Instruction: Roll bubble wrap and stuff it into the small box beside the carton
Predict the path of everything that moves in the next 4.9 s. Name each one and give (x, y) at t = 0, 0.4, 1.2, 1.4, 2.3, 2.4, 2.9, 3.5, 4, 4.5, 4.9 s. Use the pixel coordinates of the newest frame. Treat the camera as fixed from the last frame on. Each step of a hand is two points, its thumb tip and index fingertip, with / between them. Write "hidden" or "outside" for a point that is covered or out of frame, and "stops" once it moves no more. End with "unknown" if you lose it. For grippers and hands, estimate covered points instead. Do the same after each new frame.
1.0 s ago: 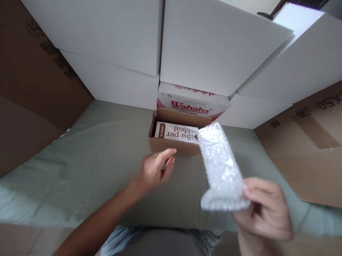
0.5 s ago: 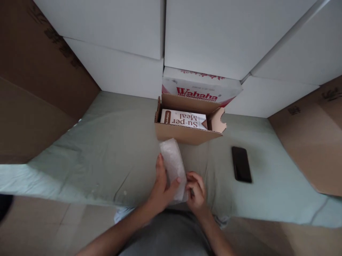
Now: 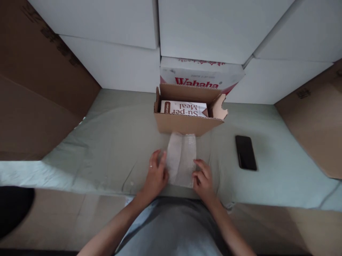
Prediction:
left hand: (164, 168)/(167, 153) (159, 174)/(164, 172) (170, 165)/(168, 147) (177, 173)/(178, 156) (165, 191)/(173, 180) (164, 186)/(172, 180) (163, 175)/(166, 174) (164, 164)/(162, 163) (162, 165)/(161, 159) (163, 173)/(169, 165) (161, 170)/(168, 164)
right hand: (197, 174)/(193, 178) (204, 174)/(199, 177) (195, 164)/(198, 151) (184, 169)/(187, 154) (191, 187)/(188, 169) (191, 196)/(188, 174) (204, 175)/(200, 170) (202, 171)/(200, 167) (201, 170)/(198, 167) (203, 170)/(201, 164) (205, 168)/(200, 165)

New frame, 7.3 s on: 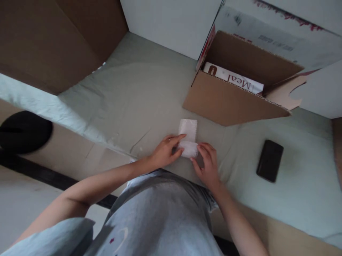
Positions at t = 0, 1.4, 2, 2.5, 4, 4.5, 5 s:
bubble wrap sheet: (188, 140) (189, 137) (206, 153) (325, 77) (259, 103) stops
small open brown cardboard box: (238, 87) (238, 87) (238, 87) (238, 87) (238, 87) (203, 122) (220, 107)
left hand: (183, 149)/(186, 136) (182, 134)/(180, 128) (203, 153)/(216, 130) (286, 108)/(267, 89) (199, 73)/(207, 14) unknown
right hand: (193, 159)/(196, 147) (194, 143)/(194, 134) (211, 154)/(219, 136) outside (308, 115)/(316, 99) (230, 150)/(226, 149) (233, 136)/(233, 129)

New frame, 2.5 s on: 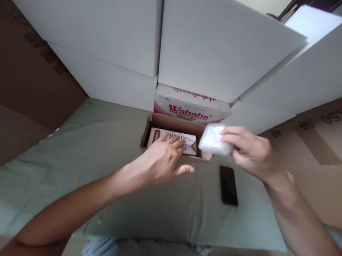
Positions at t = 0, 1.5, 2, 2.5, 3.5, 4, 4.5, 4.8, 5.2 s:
bubble wrap sheet: (214, 139) (197, 146) (197, 146) (197, 146) (199, 144) (201, 143) (222, 198) (176, 204) (168, 190)
small open brown cardboard box: (179, 142) (179, 142) (164, 167) (173, 152) (176, 145) stops
left hand: (195, 170)/(189, 148) (139, 147)/(128, 125) unknown
right hand: (234, 144)/(223, 141) (224, 153)/(223, 143) (189, 191)/(188, 189) (188, 176)/(188, 168) (197, 146)/(191, 140) (213, 139)/(203, 131) (215, 229)/(210, 230) (177, 227)/(164, 226) (180, 223)/(168, 216)

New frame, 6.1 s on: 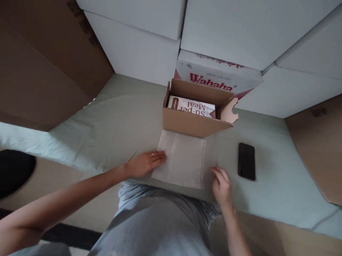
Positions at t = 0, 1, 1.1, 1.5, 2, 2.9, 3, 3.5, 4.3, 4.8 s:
left hand: (155, 165)/(165, 163) (169, 175)/(173, 157) (163, 178)/(170, 163) (158, 188)/(166, 177) (161, 169)/(165, 169) (161, 157)/(162, 149) (162, 157)/(163, 150) (162, 168)/(167, 161) (163, 164)/(164, 148) (162, 159)/(165, 151)
right hand: (214, 177)/(205, 169) (183, 174)/(186, 159) (192, 175)/(191, 162) (192, 190)/(191, 175) (199, 180)/(200, 173) (199, 171)/(195, 166) (199, 171)/(196, 165) (200, 170)/(197, 165) (204, 172)/(201, 168) (202, 170)/(198, 166)

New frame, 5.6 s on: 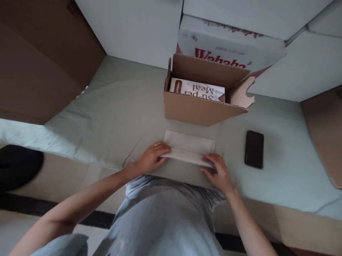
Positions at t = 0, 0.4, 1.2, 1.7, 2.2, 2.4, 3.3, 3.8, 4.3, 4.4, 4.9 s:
bubble wrap sheet: (188, 149) (190, 146) (190, 145) (189, 145) (188, 145) (191, 144) (184, 157) (183, 150) (182, 148) (183, 150) (183, 144)
left hand: (167, 156)/(173, 152) (167, 146)/(167, 148) (167, 140)/(169, 131) (169, 139)/(173, 131) (171, 152)/(176, 142) (178, 165)/(177, 151) (175, 175)/(182, 170) (179, 157)/(180, 144) (179, 169)/(183, 152) (178, 170)/(184, 156) (180, 144)/(180, 135)
right hand: (205, 167)/(205, 158) (209, 158)/(210, 149) (209, 150)/(212, 142) (208, 149)/(209, 144) (199, 158)/(200, 148) (183, 160)/(181, 151) (191, 178)/(184, 170) (188, 166)/(192, 154) (186, 165)/(180, 155) (186, 166)/(180, 156) (187, 157)/(185, 145)

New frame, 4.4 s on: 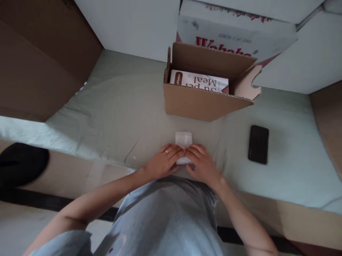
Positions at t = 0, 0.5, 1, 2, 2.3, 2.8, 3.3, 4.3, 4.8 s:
bubble wrap sheet: (184, 145) (184, 140) (183, 138) (276, 114) (273, 32) (237, 77) (242, 79) stops
small open brown cardboard box: (206, 87) (206, 87) (206, 87) (206, 87) (206, 87) (206, 87) (206, 87) (192, 100) (202, 90)
left hand: (180, 166)/(185, 152) (180, 140)/(181, 130) (177, 138)/(175, 131) (191, 156)/(207, 133) (228, 104)/(222, 82) (212, 101)/(202, 94) (211, 92)/(215, 70) (167, 121)/(163, 99) (170, 114)/(165, 92)
right hand: (188, 162)/(181, 152) (188, 153)/(186, 140) (185, 146)/(185, 136) (266, 126)/(264, 118) (294, 53)/(273, 54) (241, 89)/(235, 93) (261, 79)/(241, 81) unknown

